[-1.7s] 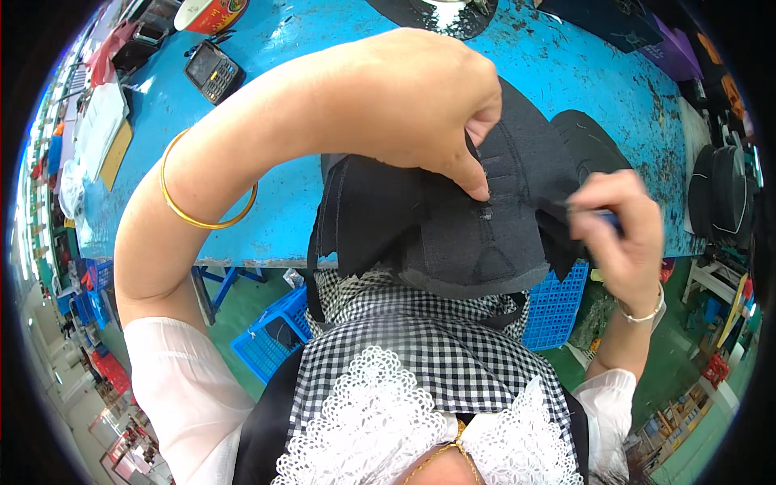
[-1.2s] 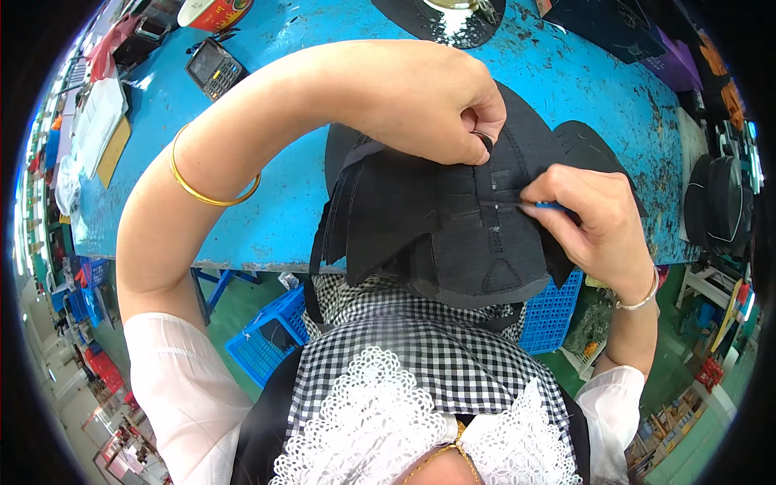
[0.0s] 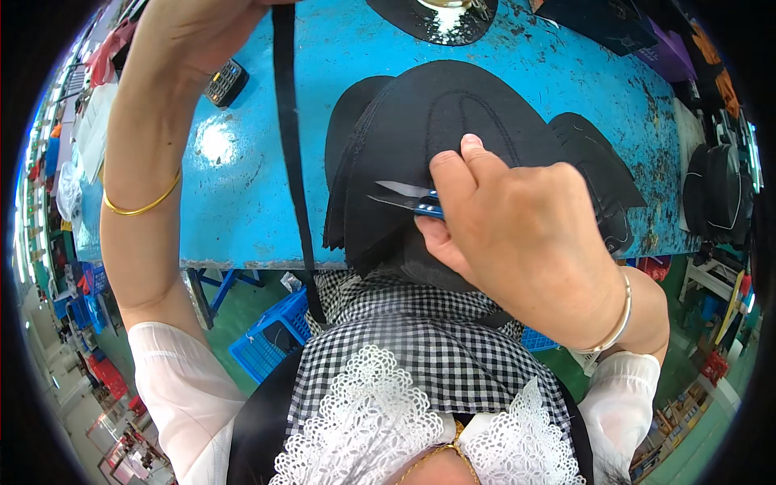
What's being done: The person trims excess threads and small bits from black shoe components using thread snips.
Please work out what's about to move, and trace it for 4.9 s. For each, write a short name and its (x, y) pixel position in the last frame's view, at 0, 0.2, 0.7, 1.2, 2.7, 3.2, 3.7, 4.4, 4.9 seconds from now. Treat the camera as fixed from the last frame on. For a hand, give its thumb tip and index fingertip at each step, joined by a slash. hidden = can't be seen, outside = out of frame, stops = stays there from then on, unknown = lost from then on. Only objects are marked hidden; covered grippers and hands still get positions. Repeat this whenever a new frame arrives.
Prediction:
blue thread snips: (415, 200) (542, 128) (677, 216) (512, 197) (511, 143) (672, 215) (502, 203) (504, 152) (424, 209)
long black fabric tape: (290, 133) (306, 129) (321, 234) (322, 236) (300, 138) (319, 227) stops
black shoe upper: (449, 152) (452, 134) (584, 169) (584, 169) hidden hidden hidden hidden hidden
black shoe upper: hidden (470, 222) (470, 222) (470, 222) (426, 143) (584, 168) stops
left hand: outside outside (472, 187)/(472, 175) (460, 157)/(440, 134) outside (464, 186)/(462, 176) (458, 151)/(439, 131) (454, 136)/(444, 123) (479, 96)/(467, 95)
right hand: (457, 207)/(469, 187) (533, 151)/(534, 117) (669, 214)/(659, 202) (529, 204)/(532, 191) (499, 164)/(503, 121) (669, 212)/(660, 206) (517, 212)/(525, 201) (515, 162)/(529, 145) (443, 224)/(460, 171)

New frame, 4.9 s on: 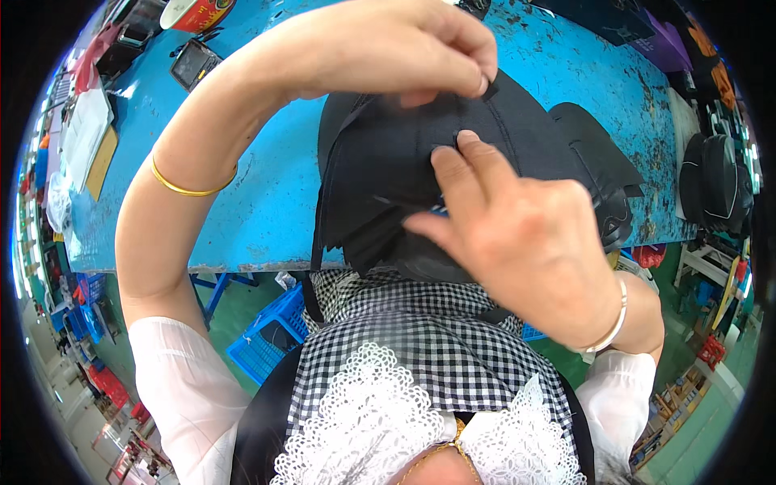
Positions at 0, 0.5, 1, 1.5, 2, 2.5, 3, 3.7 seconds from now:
blue thread snips: (427, 209) (700, 170) (671, 192) (511, 213) (505, 142) (412, 192) (483, 198) (567, 210)
long black fabric tape: (319, 230) (318, 189) (323, 238) (321, 237) (317, 235) (315, 221) (311, 172) (323, 242)
black shoe upper: (443, 164) (630, 131) (600, 171) (600, 171) (600, 171) (600, 171) hidden hidden
black shoe upper: hidden (451, 184) (451, 184) (451, 184) (451, 184) (451, 184) (628, 125) (591, 151)
left hand: (484, 88)/(470, 87) (474, 91)/(462, 88) (468, 181)/(458, 162) (453, 135)/(434, 125) (451, 129)/(434, 116) (477, 52)/(472, 56) (472, 48)/(465, 57) (477, 165)/(471, 140)
right hand: (446, 223)/(464, 168) (680, 173)/(673, 144) (662, 196)/(656, 180) (518, 215)/(528, 201) (515, 161)/(526, 138) (446, 202)/(456, 152) (675, 159)/(672, 129) (568, 210)/(578, 200)

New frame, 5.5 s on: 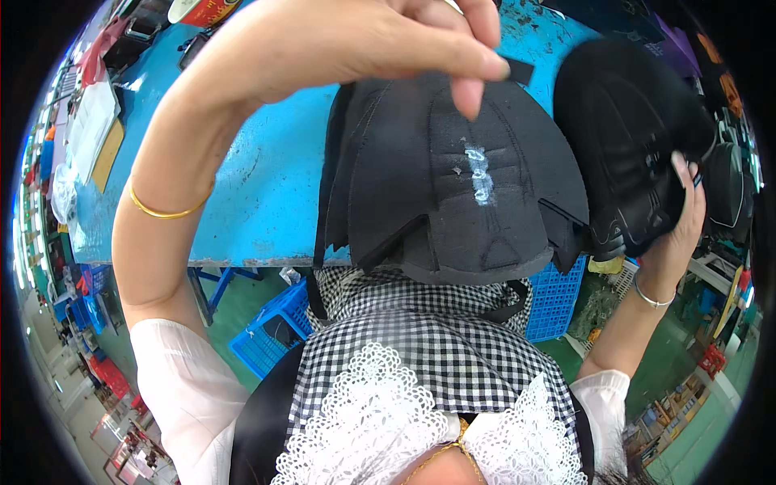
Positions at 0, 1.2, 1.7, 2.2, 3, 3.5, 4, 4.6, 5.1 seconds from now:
blue thread snips: (696, 179) (512, 165) (522, 139) (391, 203) hidden hidden hidden hidden (666, 200)
long black fabric tape: (324, 200) (322, 237) (326, 233) (293, 143) hidden hidden hidden (413, 301) (413, 301)
black shoe upper: (630, 139) (612, 207) (612, 207) (612, 207) (612, 207) (612, 207) (612, 207) (612, 207) hidden
black shoe upper: (467, 176) (467, 176) (467, 176) (467, 176) (638, 141) (622, 123) (633, 135) (632, 134) (598, 172)
left hand: (500, 65)/(486, 60) (464, 127)/(435, 113) (462, 124)/(448, 112) outside (553, 367)/(554, 353) (590, 243)/(585, 230) (590, 222)/(586, 213) (571, 326)/(567, 318) (425, 382)/(408, 364)
right hand: (661, 178)/(657, 151) (521, 173)/(529, 157) (519, 150)/(533, 136) (462, 202)/(468, 178) (673, 178)/(665, 157) (647, 154)/(640, 141) (651, 159)/(648, 152) (657, 162)/(655, 153) (653, 200)/(646, 192)

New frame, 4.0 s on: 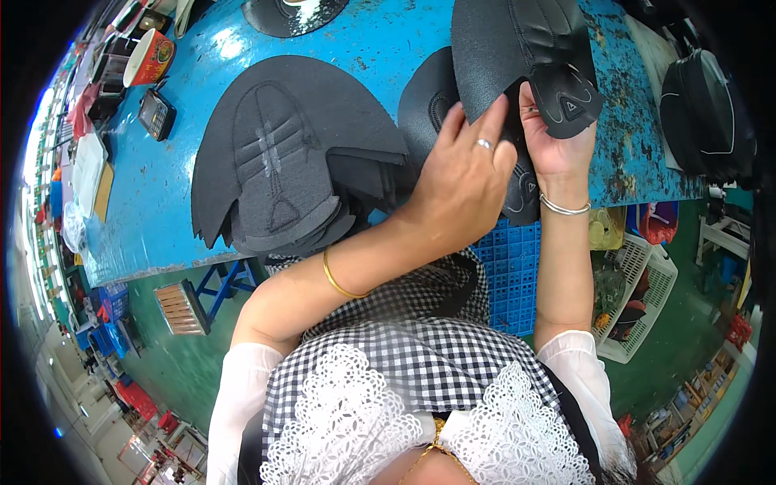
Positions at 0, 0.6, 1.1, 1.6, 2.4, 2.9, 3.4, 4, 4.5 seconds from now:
blue thread snips: hidden hidden (622, 133) (427, 75) (354, 79) (333, 178) (336, 127) (330, 105) (348, 168)
long black fabric tape: hidden (271, 279) (271, 279) (105, 230) (216, 228) (218, 231) (227, 223) (231, 224) (218, 234)
black shoe upper: (531, 55) (520, 51) (492, 112) stops
left hand: (504, 178)/(495, 168) (491, 312)/(486, 301) (250, 346)/(237, 327) (41, 169)/(49, 143) (267, 172)/(281, 165) (268, 134)/(258, 121) (273, 115)/(267, 111) (282, 115)/(279, 106) (277, 156)/(274, 133)
right hand: (583, 83)/(571, 74) (588, 82)/(574, 68) (602, 136)/(592, 130) (412, 92)/(415, 79) (341, 98)/(354, 85) (350, 179)/(345, 161) (334, 142)/(333, 116) (332, 111)/(353, 90) (367, 167)/(355, 150)

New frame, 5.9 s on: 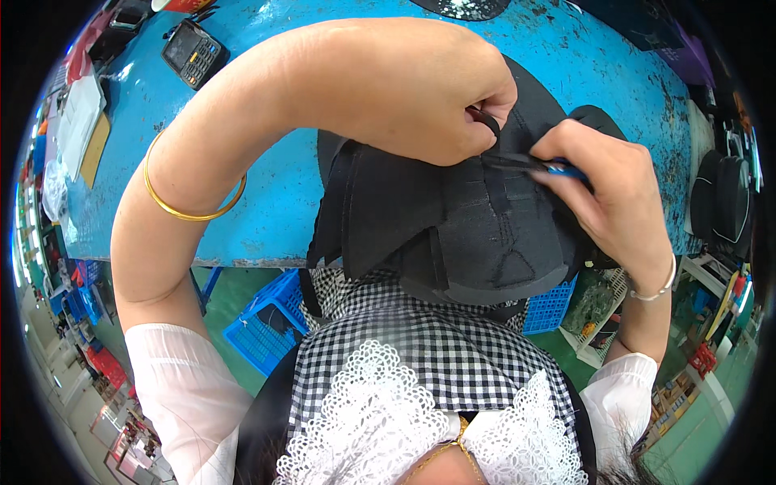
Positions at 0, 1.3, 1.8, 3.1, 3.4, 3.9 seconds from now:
blue thread snips: (540, 166) (716, 179) (686, 189) (532, 141) (441, 221) (708, 186)
long black fabric tape: (315, 245) (307, 160) (310, 247) (317, 237) (313, 219) (295, 181)
black shoe upper: (467, 200) (646, 119) (611, 182) (611, 182) (611, 182) hidden
black shoe upper: hidden (480, 184) (480, 184) (480, 184) (480, 184) (641, 147)
left hand: (473, 135)/(457, 120) (471, 5)/(456, 22) (485, 188)/(478, 176) (464, 116)/(452, 101) (494, 47)/(491, 52) (478, 60)/(469, 67)
right hand: (552, 177)/(560, 155) (667, 168)/(666, 130) (688, 207)/(683, 194) (543, 150)/(554, 140) (490, 225)/(477, 175) (683, 196)/(690, 165)

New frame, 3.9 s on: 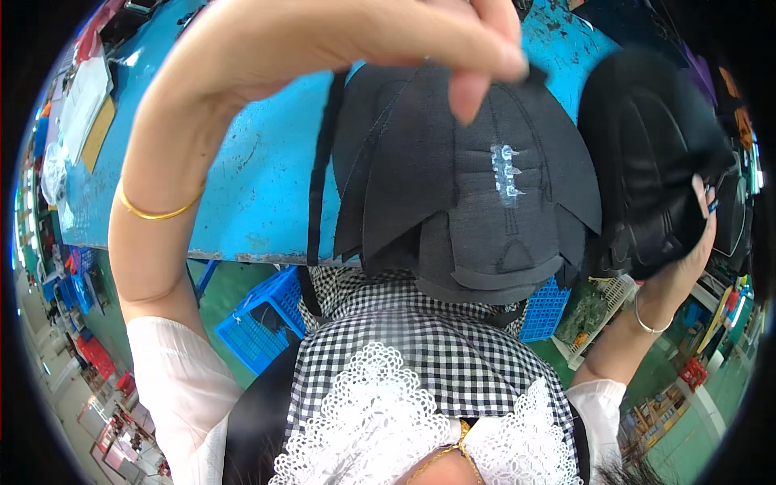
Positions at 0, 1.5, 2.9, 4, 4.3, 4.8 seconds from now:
blue thread snips: (711, 204) (563, 160) (705, 242) (541, 172) (548, 160) (429, 203)
long black fabric tape: (320, 170) (331, 227) (324, 227) (329, 216) (327, 218) (298, 131)
black shoe upper: (649, 164) (620, 136) hidden hidden hidden hidden
left hand: (514, 67)/(502, 73) (499, 134)/(478, 118) (486, 197)/(479, 183) (477, 147)/(461, 131) (474, 123)/(459, 107) outside
right hand: (686, 213)/(694, 182) (563, 176)/(572, 155) (698, 239)/(693, 223) (539, 195)/(550, 175) (540, 179)/(556, 160) (456, 226)/(469, 165)

